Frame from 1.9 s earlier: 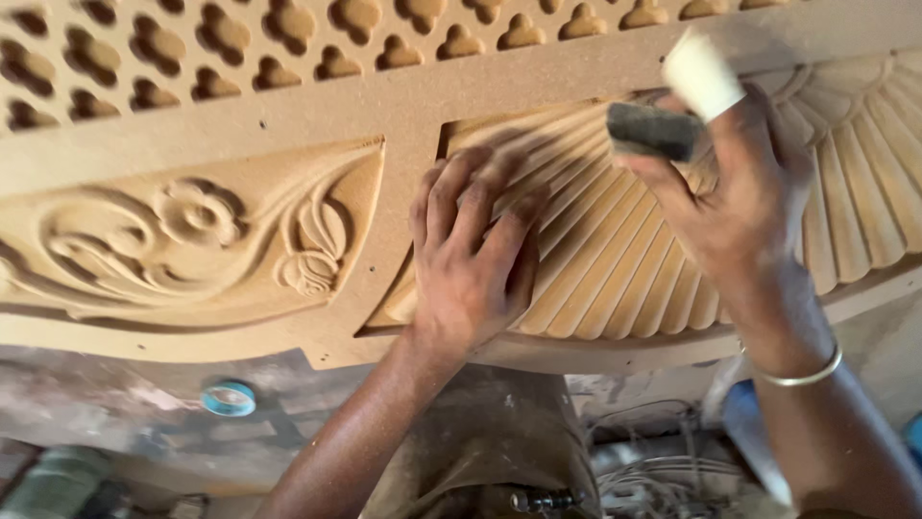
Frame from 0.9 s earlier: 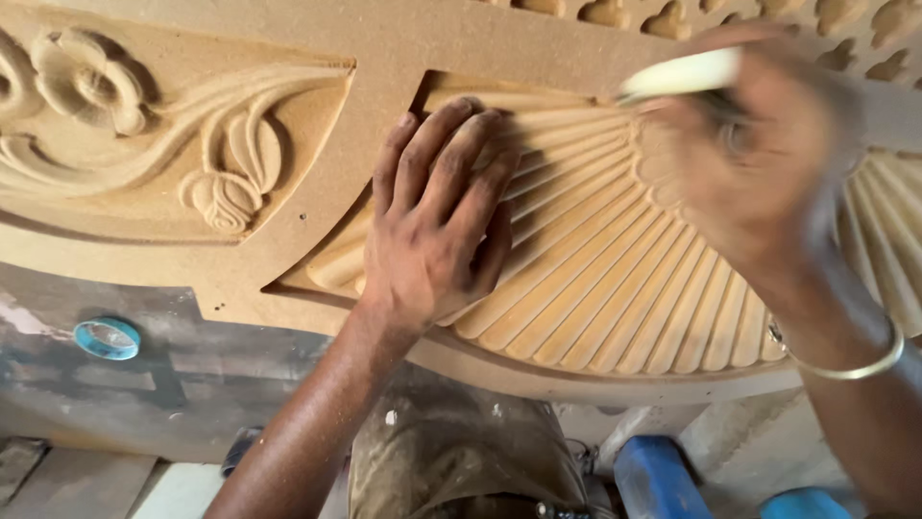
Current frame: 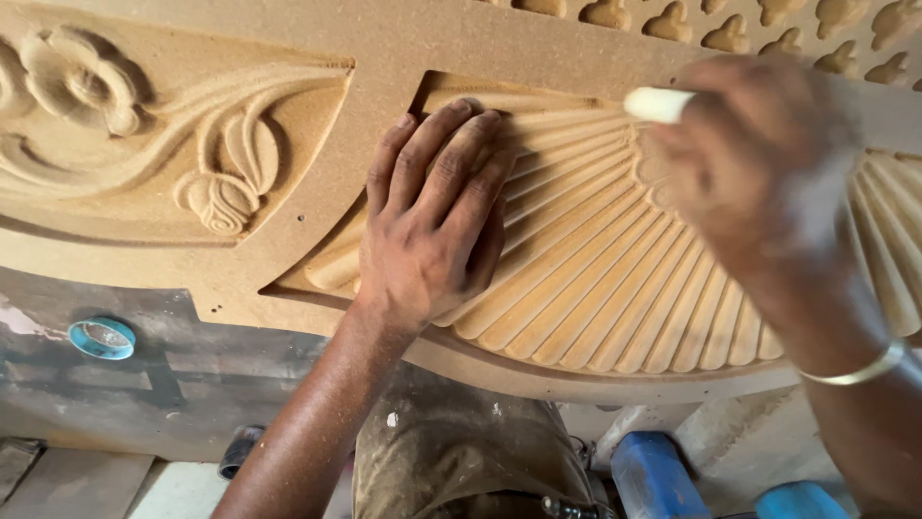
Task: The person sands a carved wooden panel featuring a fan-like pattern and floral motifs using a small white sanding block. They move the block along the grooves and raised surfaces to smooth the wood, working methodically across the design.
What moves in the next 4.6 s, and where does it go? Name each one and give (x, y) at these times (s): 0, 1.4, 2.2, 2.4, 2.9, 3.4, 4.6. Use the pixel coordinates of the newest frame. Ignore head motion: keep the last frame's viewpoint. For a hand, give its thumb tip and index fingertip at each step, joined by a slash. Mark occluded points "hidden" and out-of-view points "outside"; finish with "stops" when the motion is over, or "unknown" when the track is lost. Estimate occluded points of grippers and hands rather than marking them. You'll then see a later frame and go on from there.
small dark folded sandpaper piece: hidden (416, 234) (487, 219) (431, 234) (427, 252) (424, 270) (390, 231)
left hand: (494, 190)/(503, 138) (353, 291)/(353, 258) (396, 302)/(318, 222) (395, 296)/(317, 220) (383, 307)/(315, 215) (378, 300)/(303, 209) (393, 310)/(298, 210)
right hand: (658, 120)/(689, 135) (416, 250)/(413, 253) (461, 233)/(472, 248) (439, 277)/(434, 275) (401, 280)/(411, 286) (416, 279)/(423, 285) (390, 238)/(413, 223)

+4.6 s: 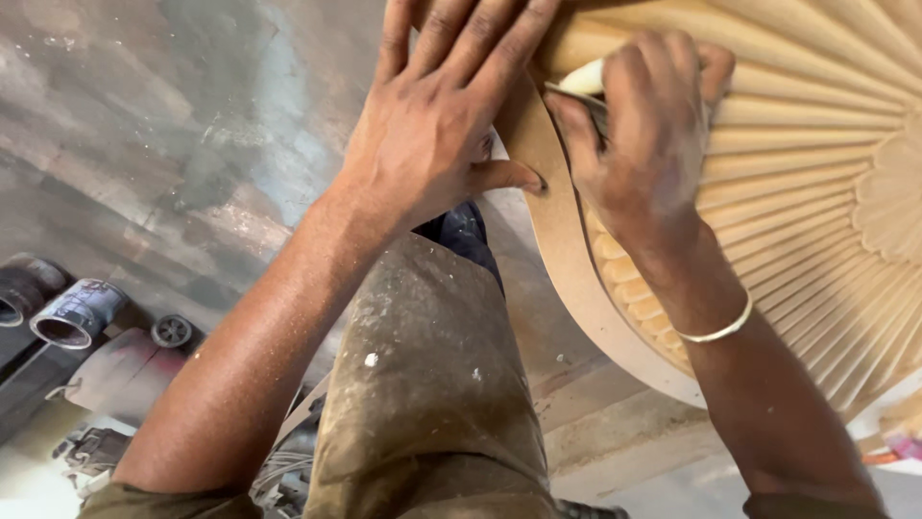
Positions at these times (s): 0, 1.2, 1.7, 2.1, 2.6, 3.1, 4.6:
small dark folded sandpaper piece: (581, 102) (584, 92) (602, 85) (642, 110) (586, 101) (730, 198) (916, 127)
right hand: (569, 112)/(627, 104) (596, 90)/(628, 90) (596, 96)/(618, 87) (584, 85)/(605, 67) (593, 85)/(600, 76) (827, 181)/(840, 144) outside

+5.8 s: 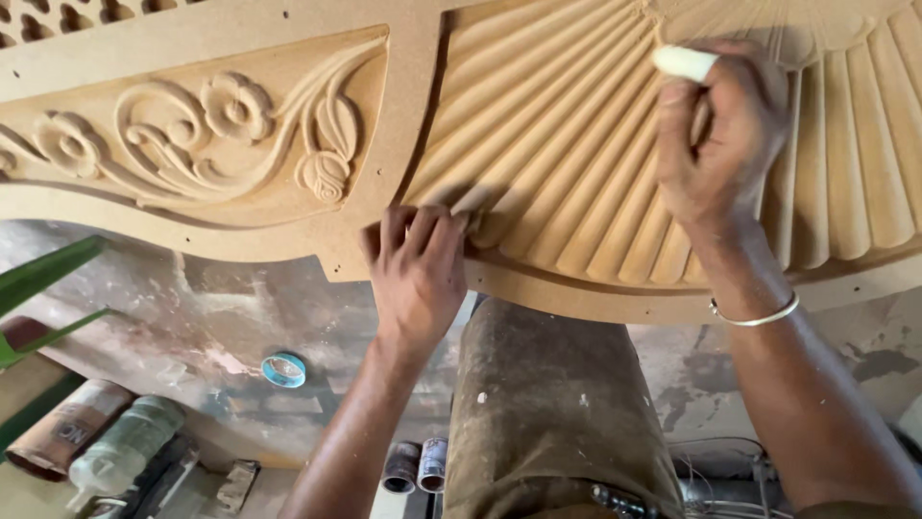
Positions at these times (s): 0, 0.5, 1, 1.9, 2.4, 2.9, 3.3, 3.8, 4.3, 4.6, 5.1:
small dark folded sandpaper piece: (465, 223) (571, 104) (501, 146) (444, 225) (398, 251) (419, 236) (435, 225) (443, 221) (454, 198) (463, 174) (418, 257)
left hand: (467, 226)/(469, 212) (373, 244)/(355, 217) (315, 236)/(305, 211) (323, 248)/(268, 222) (328, 238)/(272, 228) (334, 226)/(287, 211) (327, 234)/(275, 221) (337, 227)/(277, 221) (334, 233)/(278, 218) (342, 229)/(288, 216) (335, 232)/(281, 213)
right hand: (660, 93)/(660, 79) (568, 160)/(564, 171) (475, 203)/(476, 211) (455, 241)/(447, 242) (405, 256)/(405, 251) (404, 249)/(404, 247) (451, 231)/(447, 226) (447, 233)/(462, 207) (443, 211)/(446, 206) (431, 215)/(453, 189) (435, 197)/(441, 193)

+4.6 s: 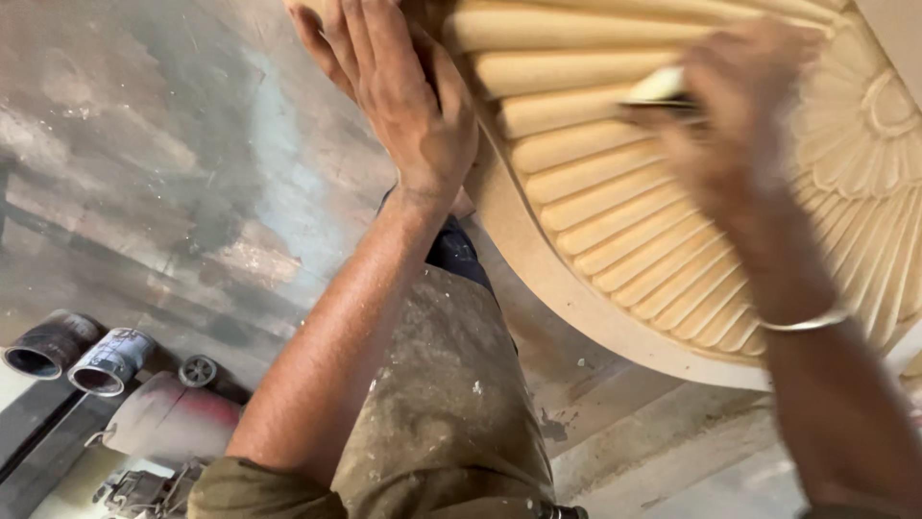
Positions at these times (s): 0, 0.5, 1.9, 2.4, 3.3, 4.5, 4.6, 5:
small dark folded sandpaper piece: (663, 105) (512, 152) (553, 107) (822, 21) (674, 47) (741, 7) outside outside
left hand: (422, 53)/outside (416, 50)/outside (432, 47)/outside (451, 77)/outside (649, 44)/(653, 26) outside outside outside
right hand: (573, 119)/(631, 111) (587, 103)/(603, 105) (610, 148)/(602, 139) (703, 56)/(697, 56) (737, 144)/(775, 120) (750, 110)/(786, 78) (743, 112)/(775, 81) (748, 109)/(776, 74)

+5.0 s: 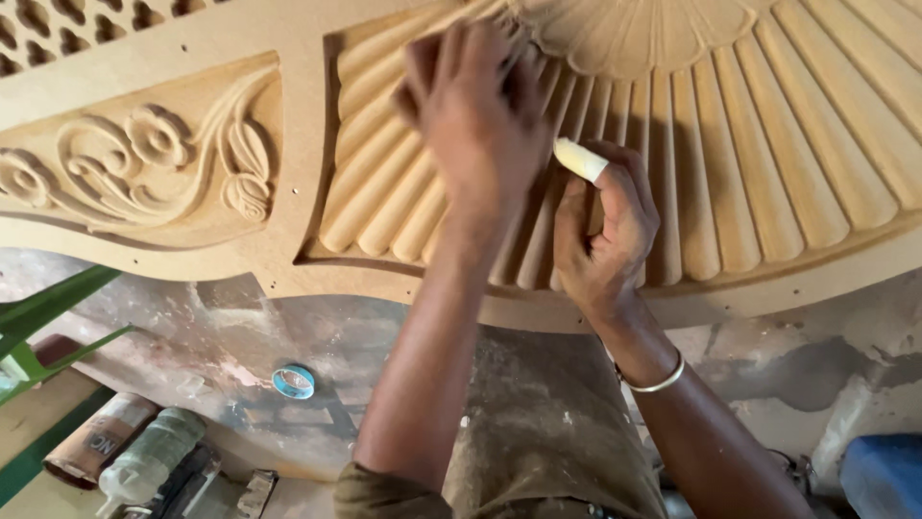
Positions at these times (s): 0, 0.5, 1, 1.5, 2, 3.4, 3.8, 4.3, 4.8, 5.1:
small dark folded sandpaper piece: (511, 61) (437, 235) (493, 208) (549, 181) (605, 154) (666, 131) (662, 146) (658, 163) (654, 179) (711, 116)
left hand: (497, 99)/(491, 97) (461, 180)/(460, 146) (452, 186)/(473, 157) (532, 265)/(535, 261) (563, 213)/(592, 219) (622, 175)/(665, 199) (627, 186)/(666, 179) (543, 128)/(589, 155) (600, 231)/(614, 229) (637, 188)/(682, 199)
right hand: (586, 181)/(577, 149) (587, 169)/(578, 146) (612, 165)/(605, 141) (785, 186)/(781, 175) (719, 247)/(744, 232) (757, 254)/(770, 253) (748, 263)/(759, 258) (752, 263)/(767, 259) (743, 263)/(763, 259) (752, 267)/(769, 256)

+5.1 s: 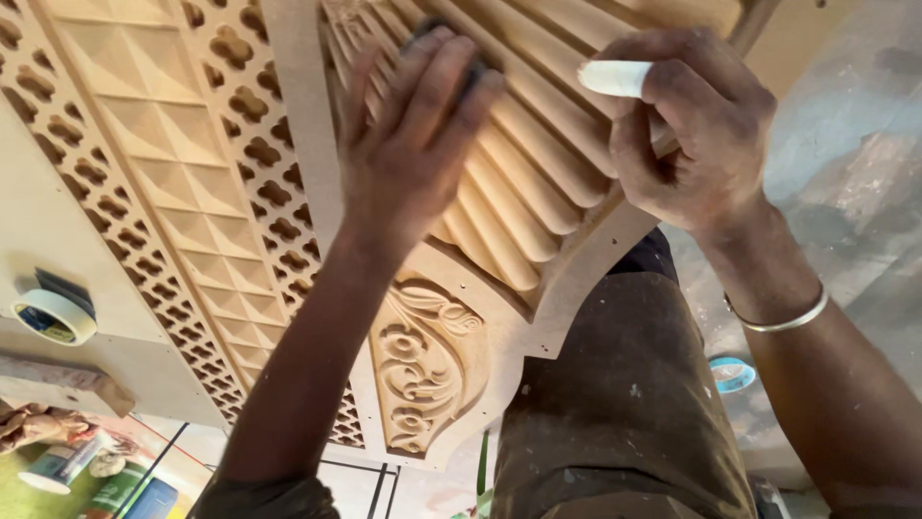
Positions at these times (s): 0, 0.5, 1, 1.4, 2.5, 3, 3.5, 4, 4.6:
small dark folded sandpaper piece: (451, 56) (551, 161) (495, 106) (473, 78) (558, 167) (510, 57) (554, 150) (411, 103) (448, 148)
left hand: (502, 138)/(523, 108) (543, 205)/(580, 171) (522, 207)/(548, 153) (544, 224)/(555, 139) (482, 157)/(513, 108) (486, 125)/(511, 80) (536, 177)/(552, 135) (449, 221)/(409, 191) (431, 228)/(395, 188)
right hand: (612, 84)/(590, 78) (614, 78)/(597, 81) (610, 80)/(591, 78) (624, 73)/(605, 76) (624, 75)/(604, 70) (629, 81)/(608, 70) (608, 108)/(592, 93) (453, 152)/(444, 153) (502, 177)/(478, 201)

